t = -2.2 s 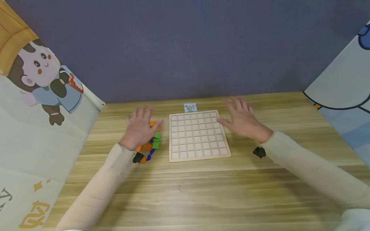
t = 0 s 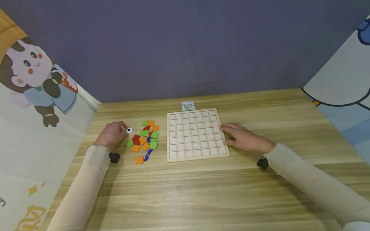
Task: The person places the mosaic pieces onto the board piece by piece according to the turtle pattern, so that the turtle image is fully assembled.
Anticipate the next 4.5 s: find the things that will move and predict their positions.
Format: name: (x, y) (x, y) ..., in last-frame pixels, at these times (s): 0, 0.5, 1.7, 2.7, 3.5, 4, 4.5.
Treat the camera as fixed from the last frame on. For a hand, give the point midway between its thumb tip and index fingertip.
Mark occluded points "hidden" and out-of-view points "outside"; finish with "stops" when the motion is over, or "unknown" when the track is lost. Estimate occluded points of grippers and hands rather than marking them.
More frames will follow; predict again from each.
white eye tile: (129, 130) (129, 130) (129, 130) (133, 126) (144, 122) (152, 122) (159, 121)
left hand: (127, 131) (128, 133) (130, 132) (133, 128) (145, 124) (154, 124) (161, 123)

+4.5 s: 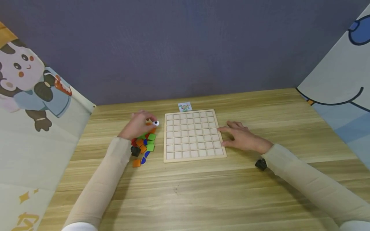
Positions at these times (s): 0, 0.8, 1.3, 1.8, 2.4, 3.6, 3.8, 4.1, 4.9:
white eye tile: (156, 123) (168, 122) stops
left hand: (158, 125) (170, 125) (171, 124) (171, 124) (172, 124) (172, 124) (172, 124) (172, 124) (168, 122)

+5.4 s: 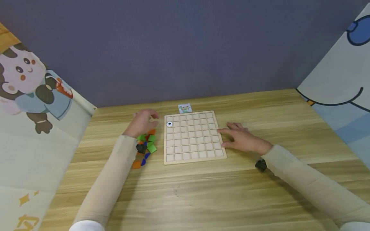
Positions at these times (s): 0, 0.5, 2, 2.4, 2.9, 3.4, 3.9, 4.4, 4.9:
green square tile: (152, 139) (152, 139) (152, 139) (153, 139) (154, 137) (159, 135) (164, 132) (166, 132) (168, 131)
left hand: (160, 121) (151, 125) (153, 143) (153, 142) (154, 140) (159, 137) (164, 134) (167, 133) (169, 133)

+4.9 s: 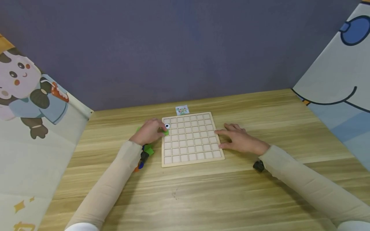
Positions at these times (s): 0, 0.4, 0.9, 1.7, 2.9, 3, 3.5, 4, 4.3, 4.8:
red quarter-circle tile: (145, 140) (145, 140) (145, 140) (145, 140) (146, 140) (146, 140) (146, 139) (150, 135) (158, 132) (170, 128)
left hand: (167, 135) (169, 135) (168, 135) (154, 135) (148, 143) (148, 143) (149, 142) (153, 136) (161, 134) (173, 131)

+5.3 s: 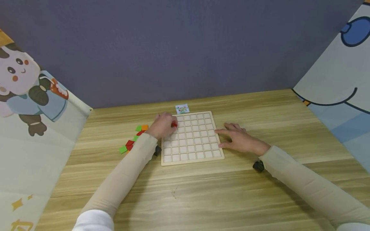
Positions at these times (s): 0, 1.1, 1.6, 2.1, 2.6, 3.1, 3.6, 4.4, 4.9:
left hand: (177, 128) (177, 126) (177, 126) (177, 127) (177, 127) (171, 124) (149, 129) (139, 141) (140, 147)

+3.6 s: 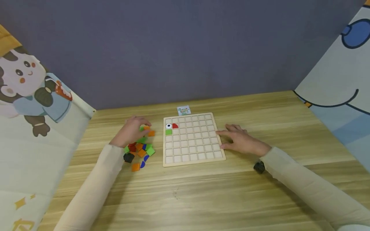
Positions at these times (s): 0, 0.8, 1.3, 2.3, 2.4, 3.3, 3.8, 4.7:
green mosaic tile: (142, 140) (142, 140) (142, 140) (142, 140) (142, 140) (145, 142) (146, 138) (161, 131)
left hand: (151, 130) (141, 142) (143, 147) (145, 142) (145, 142) (148, 145) (149, 142) (163, 133)

